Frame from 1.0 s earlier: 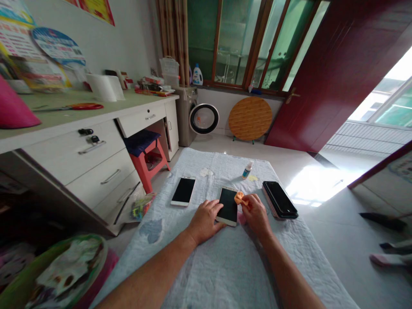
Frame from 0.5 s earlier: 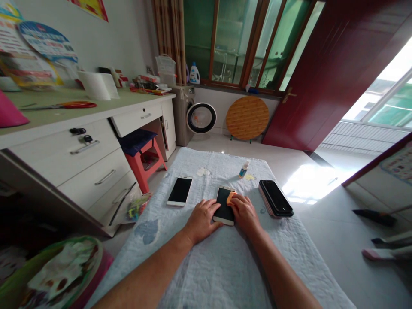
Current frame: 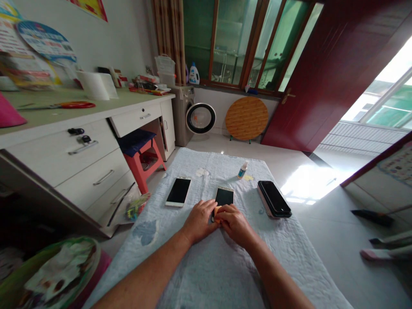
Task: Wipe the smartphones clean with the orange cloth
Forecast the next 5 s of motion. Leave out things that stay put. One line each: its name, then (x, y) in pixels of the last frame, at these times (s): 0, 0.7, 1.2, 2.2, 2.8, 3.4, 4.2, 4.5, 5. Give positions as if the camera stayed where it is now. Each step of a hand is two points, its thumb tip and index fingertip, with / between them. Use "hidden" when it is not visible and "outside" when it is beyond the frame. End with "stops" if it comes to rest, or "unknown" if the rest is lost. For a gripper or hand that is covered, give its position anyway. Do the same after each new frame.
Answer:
orange cloth: (217, 214) (229, 211) (214, 217) hidden (224, 217) (228, 211) (231, 204) (232, 202) (228, 210)
right hand: (222, 219)/(215, 225) (236, 216)/(229, 220) (214, 218)/(210, 221) (214, 217)/(210, 222) (227, 218)/(222, 225) (219, 217)/(215, 222) (235, 204)/(229, 207) (235, 204)/(229, 207) (233, 214)/(227, 216)

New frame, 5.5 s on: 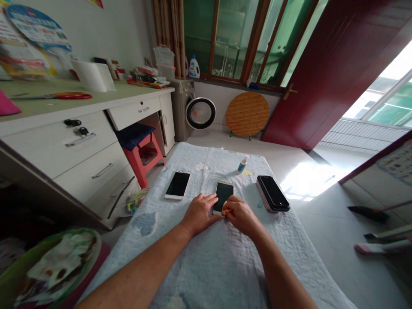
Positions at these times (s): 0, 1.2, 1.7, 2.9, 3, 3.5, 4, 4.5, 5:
orange cloth: (225, 210) (217, 182) (232, 187) (219, 199) (222, 191) (216, 190) (221, 189) (215, 180) hidden
left hand: (223, 218)/(219, 200) (222, 219)/(220, 200) (221, 218)/(219, 200) (221, 218)/(219, 198) (222, 219)/(220, 197) (221, 216)/(215, 189) (221, 217)/(220, 196) (222, 215)/(220, 200) (221, 216)/(218, 203)
right hand: (229, 212)/(223, 216) (219, 181)/(216, 185) (235, 187)/(231, 190) (222, 201)/(217, 205) (226, 193)/(220, 196) (219, 193)/(213, 197) (224, 191)/(219, 194) (218, 179)/(215, 183) (213, 197)/(213, 199)

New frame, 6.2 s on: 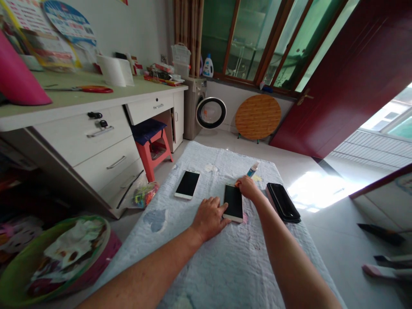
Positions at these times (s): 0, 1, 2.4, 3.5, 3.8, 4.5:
orange cloth: (237, 185) (244, 218) hidden (224, 202) hidden hidden
left hand: (232, 222)/(228, 206) (230, 221)/(229, 207) (228, 219)/(226, 189) (229, 220)/(225, 214) (227, 216)/(224, 217) (228, 218)/(228, 218)
right hand: (240, 184)/(237, 186) (245, 219)/(242, 221) (222, 212)/(221, 215) (226, 203)/(223, 208) (225, 197)/(222, 201) (224, 192)/(222, 195)

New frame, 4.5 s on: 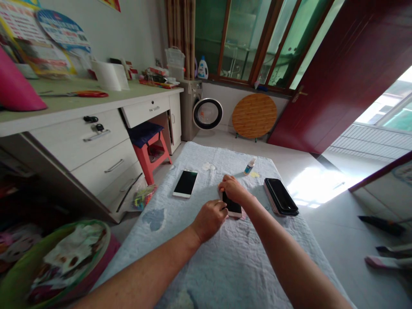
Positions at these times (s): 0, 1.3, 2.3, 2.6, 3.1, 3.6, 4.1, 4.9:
orange cloth: hidden (238, 188) (235, 185) (225, 182) (231, 209) (236, 199) (232, 217) (234, 217)
left hand: (227, 214)/(227, 214) (228, 214)/(226, 218) (227, 214)/(225, 218) (226, 214)/(224, 218) (228, 213)/(226, 217) (222, 209)/(229, 209) (223, 208)/(229, 204) (223, 208)/(229, 204)
right hand: (222, 189)/(220, 192) (240, 188)/(239, 192) (239, 187)/(233, 186) (229, 184)/(223, 183) (235, 211)/(228, 214) (242, 204)/(231, 200) (232, 217)/(230, 217) (234, 217)/(233, 216)

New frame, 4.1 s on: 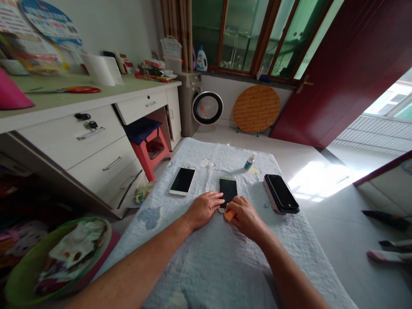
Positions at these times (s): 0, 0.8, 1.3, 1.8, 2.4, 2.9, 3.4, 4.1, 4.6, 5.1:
orange cloth: (229, 215) (231, 215) (231, 206) (232, 203) (240, 203) (243, 201) (234, 201) (236, 200) (236, 201) (225, 209)
white and gold smartphone: (228, 194) (228, 194) (228, 194) (228, 194) (228, 194) (228, 194) (220, 187) (217, 188) (223, 194) (222, 196)
left hand: (220, 206)/(226, 202) (220, 206)/(226, 202) (222, 213)/(225, 194) (221, 213)/(224, 190) (223, 214)/(224, 200) (232, 219)/(226, 197) (220, 201)/(218, 185) (214, 196)/(211, 183) (222, 212)/(219, 191) (218, 212)/(217, 196)
right hand: (229, 215)/(227, 215) (231, 215)/(230, 214) (235, 210)/(228, 207) (235, 206)/(227, 205) (241, 206)/(236, 204) (239, 198)/(237, 201) (230, 202)/(229, 200) (233, 202)/(231, 199) (236, 204)/(232, 200) (229, 212)/(220, 208)

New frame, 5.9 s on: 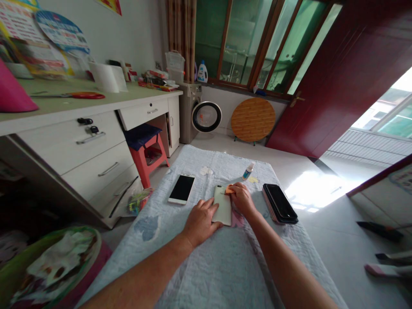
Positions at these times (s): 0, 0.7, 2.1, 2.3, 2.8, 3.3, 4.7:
orange cloth: (229, 190) (225, 206) (229, 195) (228, 188) (215, 184) (228, 187) (214, 216)
right hand: (233, 193)/(226, 191) (228, 208)/(221, 209) (232, 198)/(226, 195) (232, 191)/(226, 189) (218, 185)/(214, 186) (232, 188)/(228, 188) (214, 217)/(209, 219)

